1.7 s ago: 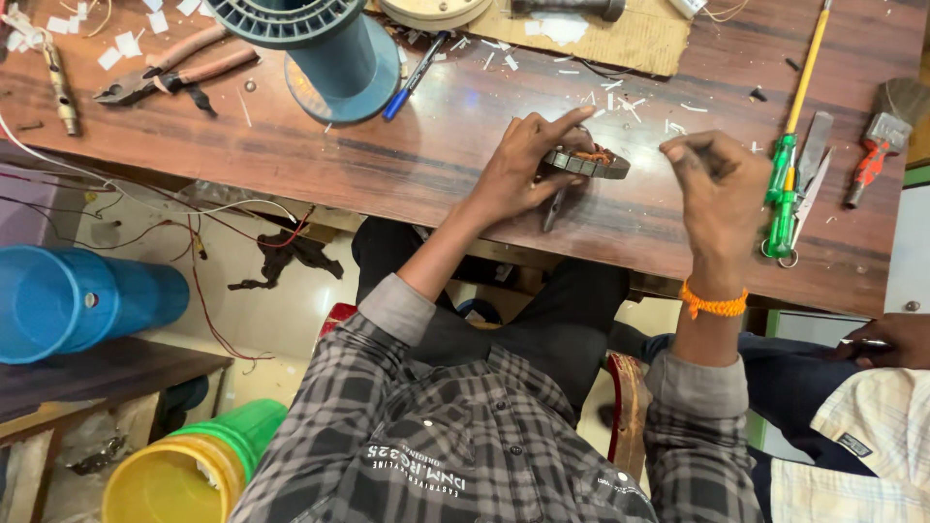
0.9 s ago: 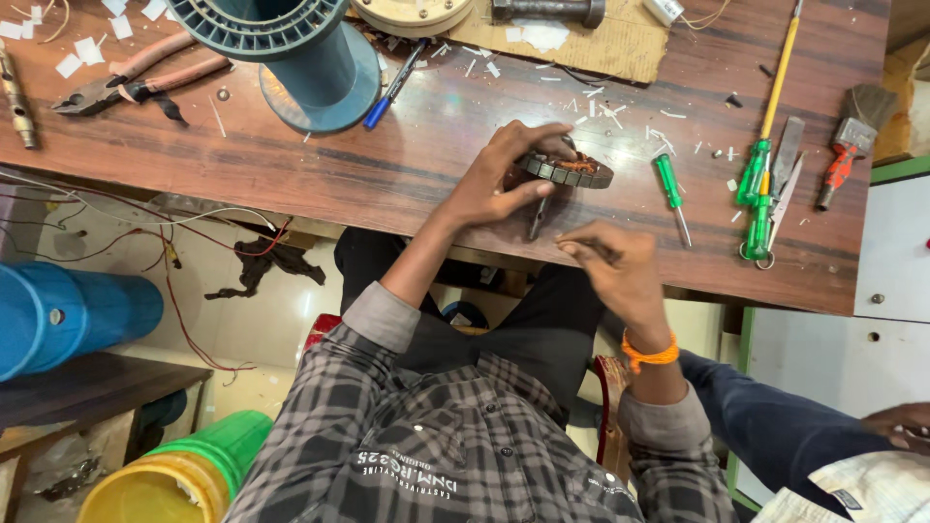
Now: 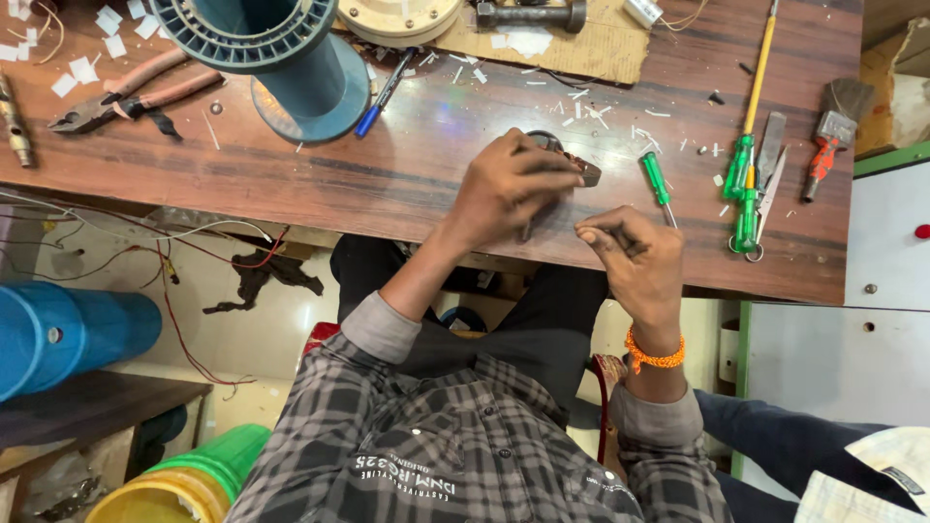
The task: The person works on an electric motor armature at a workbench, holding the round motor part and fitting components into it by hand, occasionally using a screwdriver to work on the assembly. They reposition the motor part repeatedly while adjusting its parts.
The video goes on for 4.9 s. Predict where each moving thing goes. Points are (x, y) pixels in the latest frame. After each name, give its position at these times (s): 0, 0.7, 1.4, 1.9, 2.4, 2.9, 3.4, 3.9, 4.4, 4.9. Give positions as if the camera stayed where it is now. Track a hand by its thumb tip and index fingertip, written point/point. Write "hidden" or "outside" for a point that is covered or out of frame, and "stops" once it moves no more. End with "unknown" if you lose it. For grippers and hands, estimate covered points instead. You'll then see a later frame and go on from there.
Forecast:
left hand: (560, 192)/(579, 181) (548, 147)/(555, 135) (540, 276)/(552, 269) (537, 208)/(553, 186) (554, 196)/(545, 185) (555, 180)/(550, 187) (554, 205)/(544, 179) (555, 194)/(560, 132) (547, 205)/(573, 177) (550, 217)/(554, 194)
right hand: (583, 226)/(585, 223) (602, 201)/(604, 196) (562, 208)/(562, 198) (566, 216)/(569, 207) (577, 196)/(580, 190) (573, 142)/(575, 137) (585, 144)/(594, 144) (593, 195)/(594, 190) (567, 216)/(568, 212) (596, 255)/(600, 247)

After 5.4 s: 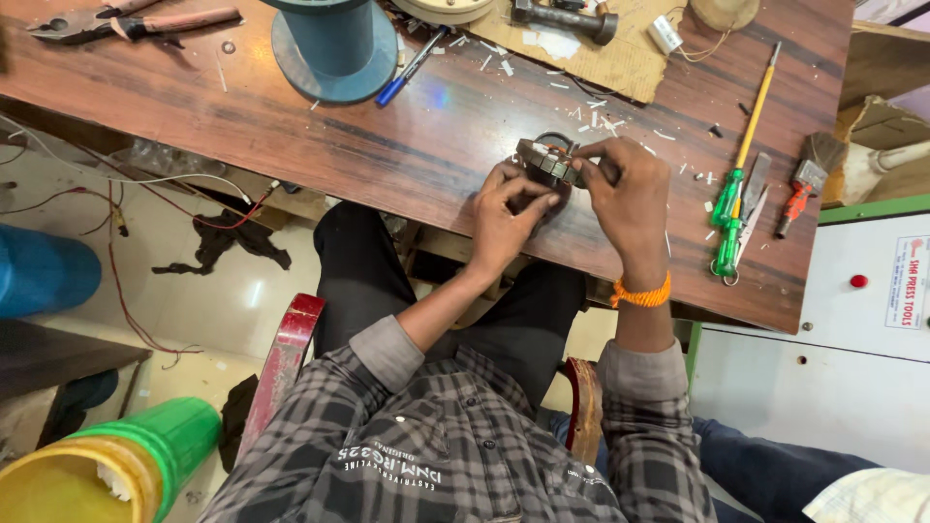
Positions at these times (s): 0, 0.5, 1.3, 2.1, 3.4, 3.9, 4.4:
round motor armature with copper windings: (552, 164) (567, 166) (574, 176) (569, 160) (564, 158) (557, 154) (568, 156)
left hand: (553, 199)/(545, 190) (559, 188)/(550, 181) (557, 190)/(584, 156) (541, 168)/(571, 136) (555, 202)/(553, 191) (557, 186)/(552, 190) (564, 174)/(559, 176)
right hand: (579, 164)/(584, 153) (600, 150)/(604, 149) (584, 220)/(586, 215) (563, 206)/(561, 192) (574, 241)/(581, 223) (583, 149)/(588, 142) (602, 140)/(608, 135)

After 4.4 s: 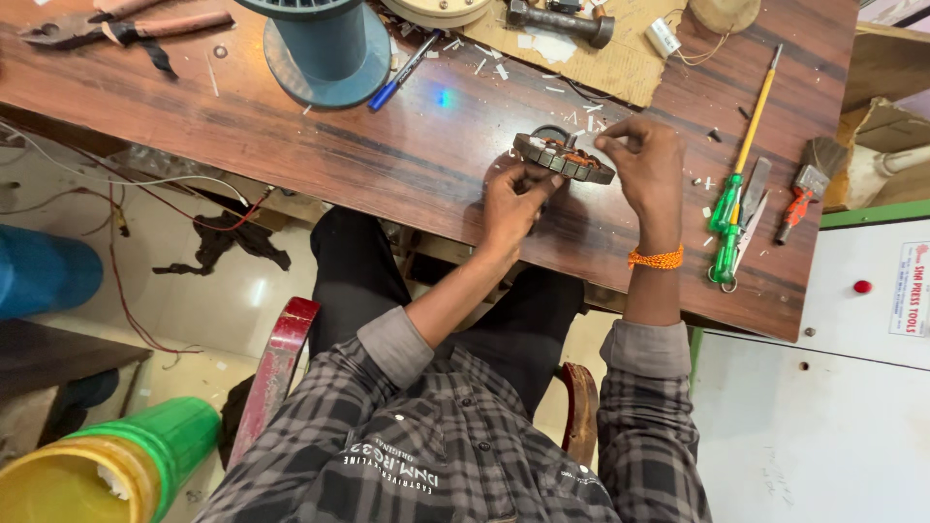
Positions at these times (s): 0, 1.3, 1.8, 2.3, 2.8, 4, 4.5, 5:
left hand: (559, 178)/(554, 180) (539, 212)/(572, 192) (548, 199)/(550, 187) (559, 213)/(563, 202) (553, 190)/(551, 191) (562, 190)/(589, 144) (566, 189)/(594, 155) (566, 191)/(595, 156)
right hand: (598, 144)/(605, 139) (562, 219)/(564, 213) (577, 245)/(581, 238) (581, 246)/(582, 237) (586, 137)/(589, 131) (591, 207)/(594, 199) (580, 201)/(585, 199) (569, 215)/(574, 207)

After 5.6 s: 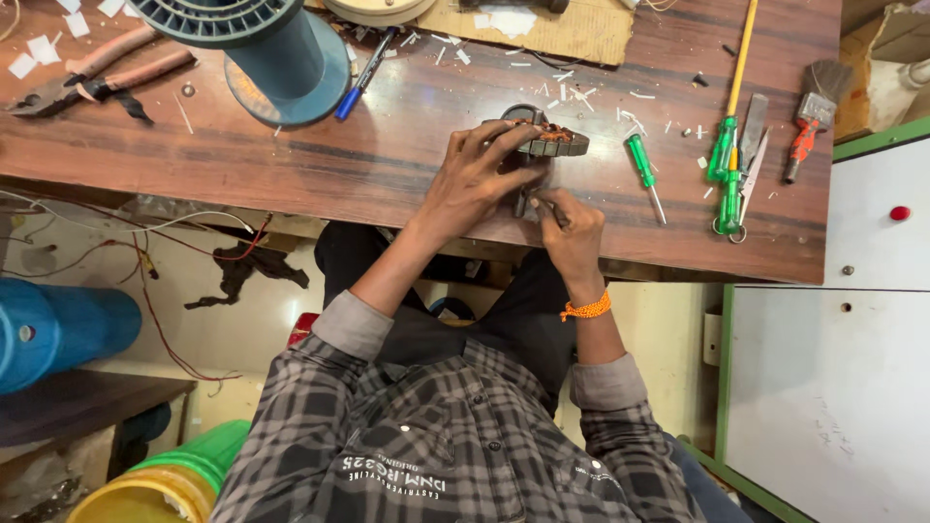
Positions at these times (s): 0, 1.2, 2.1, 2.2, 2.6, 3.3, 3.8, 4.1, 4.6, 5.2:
round motor armature with copper windings: (548, 142) (526, 139) (547, 143) (548, 141) (548, 137) (539, 137) (539, 136) (544, 136) (552, 143) (552, 143)
left hand: (518, 185)/(543, 169) (503, 180)/(507, 166) (527, 191)/(523, 167) (530, 183)/(526, 165) (535, 183)/(525, 163) (530, 176)/(525, 164) (538, 153)/(532, 153) (547, 152)/(539, 148) (551, 167)/(557, 87) (544, 160)/(559, 129)
right hand: (539, 201)/(540, 197) (517, 211)/(521, 203) (527, 228)/(530, 227) (536, 213)/(538, 215) (563, 178)/(558, 186) (562, 185)/(568, 180) (566, 104)/(573, 100) (573, 96)/(582, 90) (599, 137)/(602, 137) (557, 176)/(564, 168)

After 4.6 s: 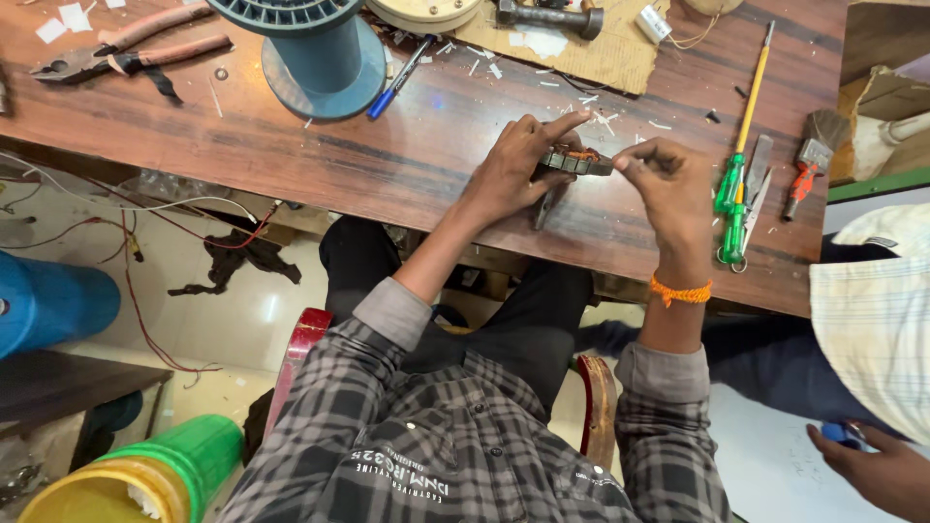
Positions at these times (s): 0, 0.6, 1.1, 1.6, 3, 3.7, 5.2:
round motor armature with copper windings: (575, 161) (575, 161) (571, 161) (571, 163) (580, 168) (581, 167) (560, 184)
small green screwdriver: (657, 193) (657, 193) (657, 193) (678, 224) (618, 207) (623, 216) (681, 190)
left hand: (570, 184)/(587, 109) (565, 177)/(583, 148) (556, 179)/(571, 148) (558, 179)/(569, 144) (569, 183)/(587, 146) (575, 182)/(590, 146) (541, 197)/(565, 160)
right hand: (618, 160)/(621, 161) (575, 193)/(582, 186) (608, 225)/(612, 220) (658, 226)/(670, 221) (594, 200)/(613, 189) (602, 202)/(614, 198) (566, 202)/(587, 164)

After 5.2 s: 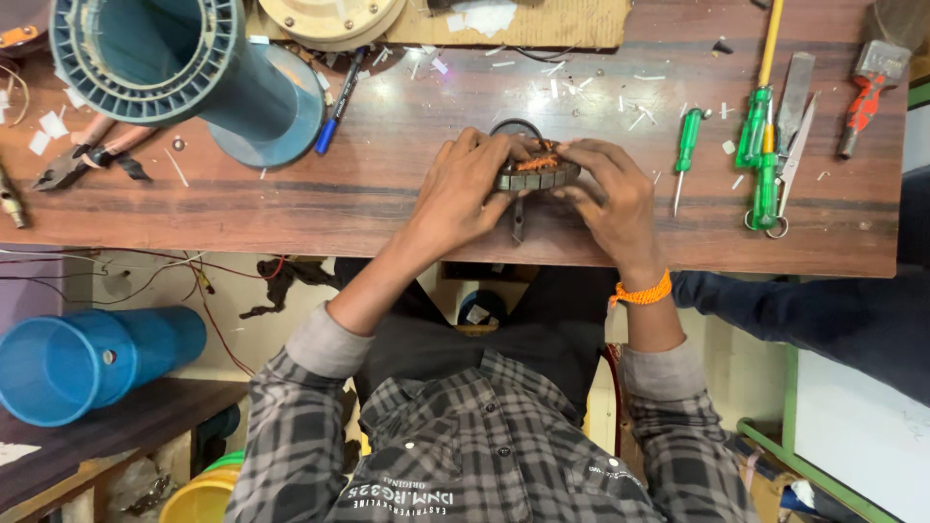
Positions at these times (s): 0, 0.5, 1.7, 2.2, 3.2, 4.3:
round motor armature with copper windings: (535, 173) (540, 190) (558, 172) stops
small green screwdriver: (686, 150) (686, 150) (773, 201) (630, 204) (606, 212) (569, 183)
left hand: (515, 193)/(530, 148) (520, 225)/(540, 174) (547, 209)/(551, 160) (545, 212)/(546, 165) (548, 216)/(554, 160) (557, 205)/(563, 167)
right hand: (551, 188)/(564, 143) (542, 216)/(576, 170) (756, 215)/(788, 177) (624, 206)/(652, 172) (591, 212)/(606, 191) (574, 185)/(579, 162)

